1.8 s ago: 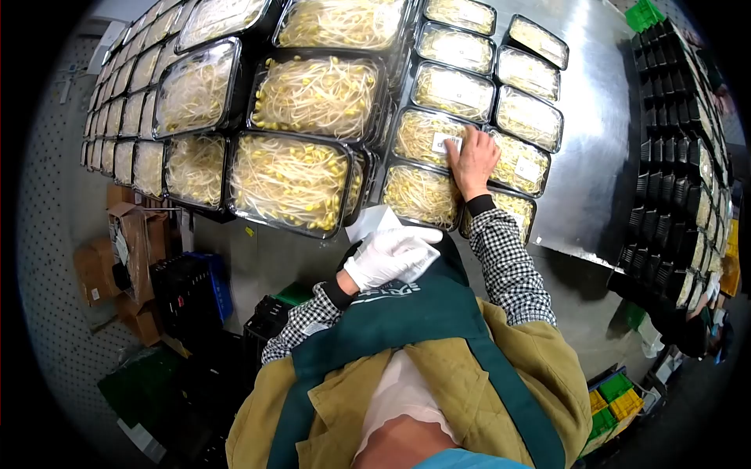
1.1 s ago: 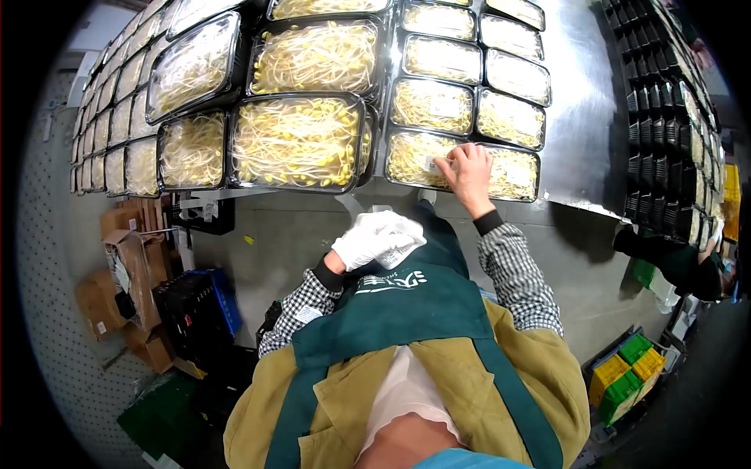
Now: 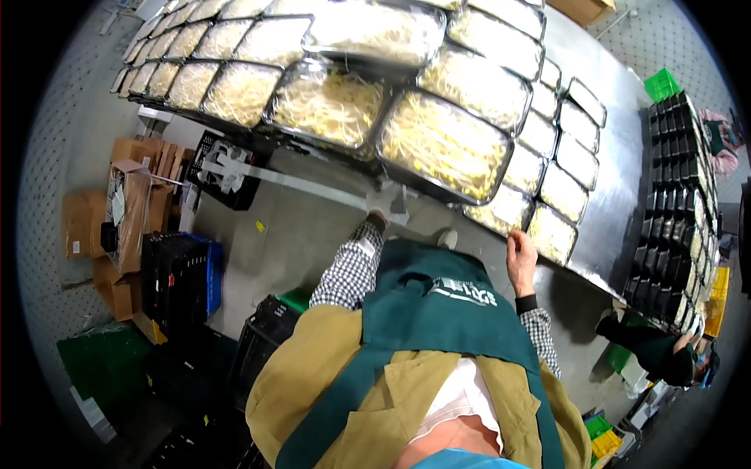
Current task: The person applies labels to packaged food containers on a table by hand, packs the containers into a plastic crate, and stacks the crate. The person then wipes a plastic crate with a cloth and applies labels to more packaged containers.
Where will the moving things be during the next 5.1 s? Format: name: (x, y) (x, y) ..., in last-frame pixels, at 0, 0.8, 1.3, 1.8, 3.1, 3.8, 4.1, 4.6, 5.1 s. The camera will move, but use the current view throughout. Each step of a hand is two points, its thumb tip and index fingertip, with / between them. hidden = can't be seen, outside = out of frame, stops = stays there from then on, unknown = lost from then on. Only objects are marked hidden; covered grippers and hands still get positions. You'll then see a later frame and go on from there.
long white label backing strip: (397, 209) (398, 234) (381, 242) (381, 214) (390, 217) (377, 222) (386, 215) (379, 209) (382, 202)
white QR code label: hidden (408, 223) (401, 23) (418, 10) (405, 31) hidden hidden hidden hidden
left hand: (395, 196)/(399, 187) (390, 221)/(387, 220) (368, 235)/(374, 215) (361, 201)/(365, 175) (364, 222)/(369, 195) (362, 221)/(365, 217) (378, 196)/(386, 194) (383, 200)/(383, 181) (366, 203)/(346, 199)
right hand: (512, 238)/(513, 234) (407, 229)/(412, 219) (395, 14)/(419, 16) (418, 3)/(431, 8) outside outside (532, 72)/(533, 64) (582, 261)/(584, 257) (503, 274)/(502, 272)

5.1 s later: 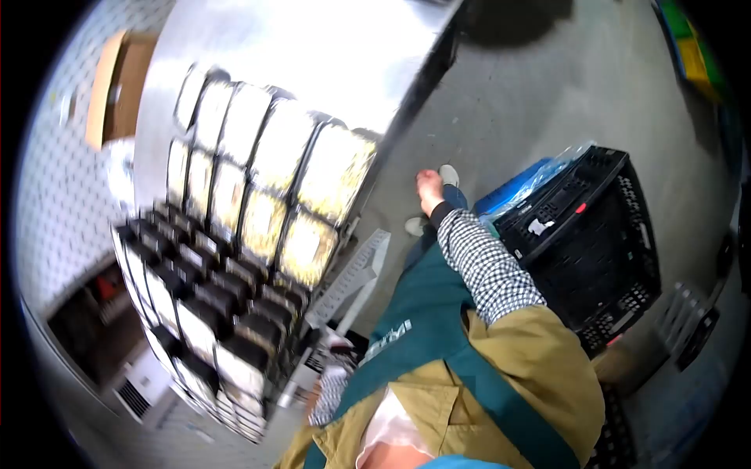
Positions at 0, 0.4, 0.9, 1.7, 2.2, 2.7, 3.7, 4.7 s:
short strip of small white labels: hidden hidden hidden (389, 140) (437, 283) (390, 283) (344, 309) (340, 296)
left hand: (336, 312)/(336, 319) (404, 266)/(402, 262) (388, 269)/(388, 269) (403, 270)/(399, 266) (423, 259)/(421, 238) (386, 314)/(398, 280) (325, 323)/(329, 308) (340, 308)/(338, 293)
right hand: (421, 173)/(420, 171) (393, 145)/(393, 144) (352, 133)/(356, 137) (384, 142)/(387, 140) (441, 300)/(432, 278) (436, 245)/(426, 228) (368, 304)/(361, 283) (332, 248)/(332, 247)

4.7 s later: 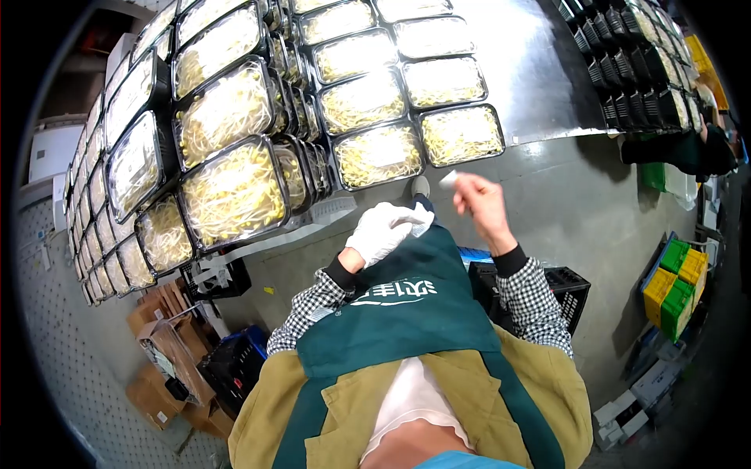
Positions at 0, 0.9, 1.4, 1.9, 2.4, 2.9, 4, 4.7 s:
short strip of small white labels: (420, 219) (423, 173) (419, 188) (420, 157) (419, 143) (411, 114) (398, 78) (401, 50)
small white text label: (448, 179) hidden hidden (445, 133) stops
small white text label: hidden hidden (425, 147) (433, 72) (428, 75) hidden hidden (427, 65)
small white text label: hidden hidden hidden hidden hidden (412, 95) hidden (416, 20)
small white text label: hidden hidden hidden hidden hidden hidden (398, 47) (396, 4)
left hand: (410, 228)/(418, 216) (416, 175)/(413, 173) (418, 160)/(413, 154) (404, 149)/(401, 140) (404, 134)/(402, 125) (410, 109)/(401, 80) (388, 63)/(384, 55) (382, 48)/(377, 40)
right hand: (457, 182)/(451, 181) (439, 171)/(437, 155) (435, 146)/(434, 143) (428, 69)/(438, 63) (427, 71)/(438, 66) (421, 98)/(421, 94) (404, 41)/(397, 39) (392, 2)/outside

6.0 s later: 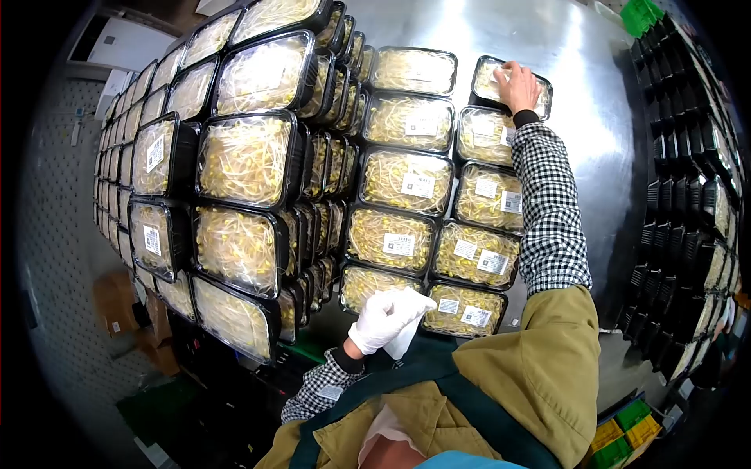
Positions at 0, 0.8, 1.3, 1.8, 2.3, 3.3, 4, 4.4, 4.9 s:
short strip of small white labels: (405, 332) (403, 386) (384, 351) (404, 349) hidden hidden hidden hidden hidden
short strip of small white labels: hidden hidden hidden (466, 220) (465, 209) (463, 210) (475, 213) (473, 298) (481, 287)
left hand: (419, 309)/(427, 304) (416, 369)/(422, 371) (445, 300)/(450, 287) (461, 227)/(463, 220) (447, 213)/(451, 206) (456, 220)/(463, 208) (472, 225)/(464, 219) (471, 302)/(471, 299) (393, 315)/(396, 311)
right hand: (499, 74)/(509, 69) (414, 385)/(422, 378) (393, 352)/(390, 352) (381, 369)/(381, 364) (386, 373)/(382, 371) (383, 368)/(380, 365) (392, 367)/(390, 365) (410, 379)/(411, 375) (474, 254)/(469, 256)

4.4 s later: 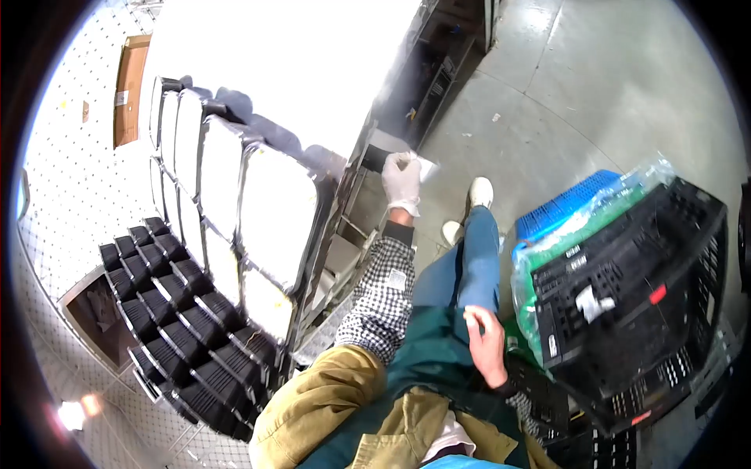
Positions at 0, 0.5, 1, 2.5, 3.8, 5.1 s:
short strip of small white labels: (405, 155) (430, 129) (409, 143) (452, 119) (205, 467) (223, 391)
left hand: (410, 159)/(407, 158) (403, 271)/(403, 263) (388, 242)/(385, 238) (321, 105)/(324, 113) outside (216, 385)/(224, 367)
right hand: (473, 316)/(472, 310) (363, 133)/(365, 140) (349, 111)/(345, 116) (462, 111)/(444, 101) (409, 443)/(394, 386) (214, 383)/(198, 377)

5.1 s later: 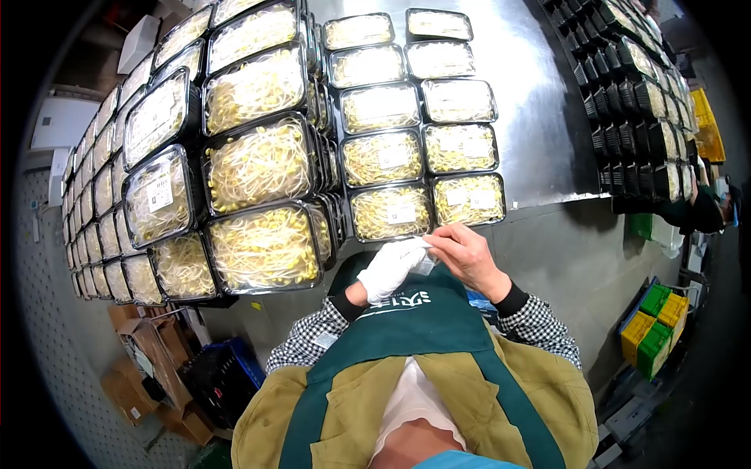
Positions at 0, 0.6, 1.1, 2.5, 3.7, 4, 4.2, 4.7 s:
short strip of small white labels: (422, 258) (420, 213) (408, 209) (390, 195) (394, 205) (408, 248) (402, 243) (388, 297)
small white text label: (425, 240) (387, 40) (342, 32) hidden hidden hidden hidden hidden
small white text label: hidden hidden hidden hidden (393, 182) (365, 153) stops
left hand: (423, 251)/(433, 244) (416, 217)/(426, 211) (401, 215)/(410, 208) (390, 193)/(392, 183) (390, 199)/(392, 199) (407, 231)/(411, 220) (399, 238)/(405, 235) (389, 291)/(396, 289)
right hand: (433, 251)/(430, 238) (389, 44)/(388, 41) (347, 36)/(342, 31) (353, 59)/(357, 48) (397, 177)/(398, 182) (361, 152)/(373, 145) (374, 151)/(377, 142) (376, 213)/(384, 209)

